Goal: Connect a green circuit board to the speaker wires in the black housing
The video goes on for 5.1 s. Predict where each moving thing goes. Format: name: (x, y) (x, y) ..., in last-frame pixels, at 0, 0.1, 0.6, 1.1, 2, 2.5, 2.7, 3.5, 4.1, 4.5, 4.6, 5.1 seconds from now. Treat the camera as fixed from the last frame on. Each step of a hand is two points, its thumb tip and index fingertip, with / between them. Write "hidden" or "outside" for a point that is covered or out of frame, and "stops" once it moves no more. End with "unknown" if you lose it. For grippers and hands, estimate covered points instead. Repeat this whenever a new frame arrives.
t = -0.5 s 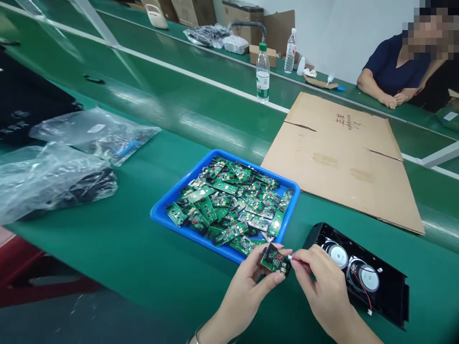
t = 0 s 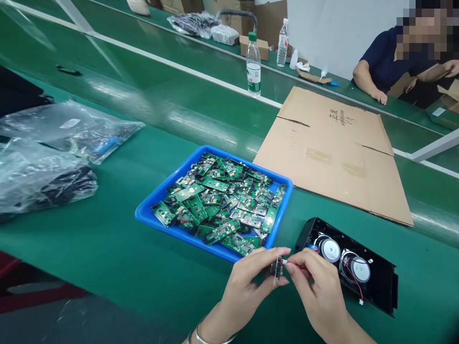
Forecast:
green circuit board: (278, 269) (282, 275) (286, 268) (343, 285) (338, 266) (337, 266) (337, 266) (340, 256) (344, 260) (342, 261) (339, 264) (337, 263)
left hand: (286, 274)/(288, 253) (285, 273)/(292, 259) (292, 283)/(286, 259) (349, 299)/(337, 283) (338, 271)/(336, 264) (337, 270)/(341, 262) (338, 270)/(341, 263) (340, 261)/(335, 258) (344, 267)/(340, 265) (341, 267)/(340, 263) stops
right hand: (290, 261)/(287, 277) (288, 262)/(288, 285) (302, 265)/(291, 273) (372, 294)/(356, 293) (348, 270)/(342, 279) (345, 265)/(337, 260) (346, 263)/(337, 259) (365, 278)/(349, 269) (352, 270)/(343, 277) (348, 264)/(342, 272) (346, 263)/(341, 263) (342, 265)/(337, 257)

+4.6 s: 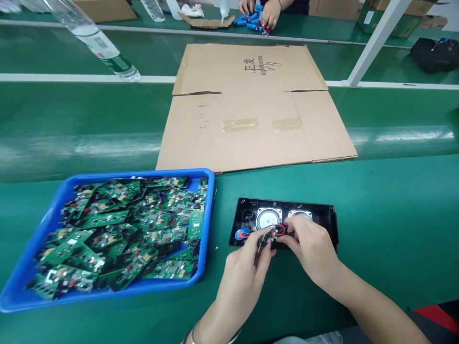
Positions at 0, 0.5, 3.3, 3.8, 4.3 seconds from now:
green circuit board: (265, 238) (265, 238) outside stops

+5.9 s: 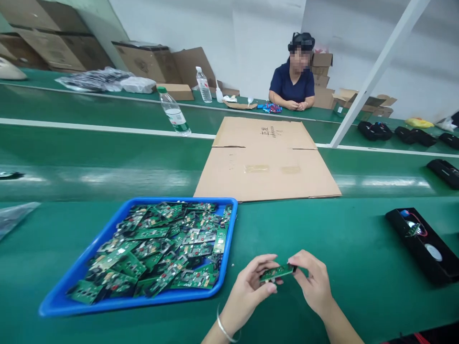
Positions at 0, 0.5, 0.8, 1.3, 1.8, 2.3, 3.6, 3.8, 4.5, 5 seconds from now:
green circuit board: (277, 272) (272, 294) (272, 294) (270, 296) (268, 293) (252, 302) (230, 323) stops
green circuit board: hidden hidden hidden hidden hidden hidden hidden hidden (201, 266) (212, 268)
left hand: (277, 282)/(276, 261) (259, 304)/(271, 292) (259, 316)/(272, 300) (257, 322)/(275, 301) (259, 325)/(276, 299) (258, 299)/(268, 295) (240, 314)/(243, 296) stops
right hand: (293, 267)/(286, 265) (300, 290)/(292, 293) (291, 288)/(286, 293) (287, 283)/(284, 296) (286, 288)/(279, 292) (274, 290)/(271, 294) (225, 227)/(221, 228) (224, 226)/(221, 229) (204, 264)/(201, 267) (212, 268)/(207, 252)

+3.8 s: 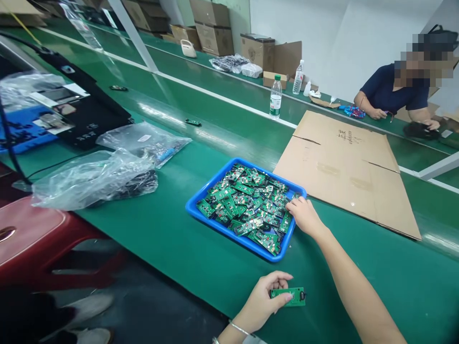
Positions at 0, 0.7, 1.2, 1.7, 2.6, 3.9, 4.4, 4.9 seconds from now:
green circuit board: (288, 297) (289, 297) (289, 297) (289, 296) (289, 297) (289, 297) (263, 241) (267, 239)
green circuit board: hidden (272, 235) (287, 243) (299, 249) hidden (273, 223) (297, 235) (300, 254)
left hand: (293, 297)/(293, 280) (292, 296)/(293, 280) (293, 296)/(293, 281) (292, 297)/(292, 281) (294, 298)/(296, 279) (293, 298)/(295, 280) (266, 239)/(269, 236) (303, 265)/(302, 241)
right hand: (290, 210)/(286, 211) (274, 235)/(271, 236) (287, 243)/(284, 228) (295, 232)/(295, 231) (269, 220)/(268, 221) (272, 226)/(275, 206) (299, 231)/(300, 226) (311, 250)/(306, 240)

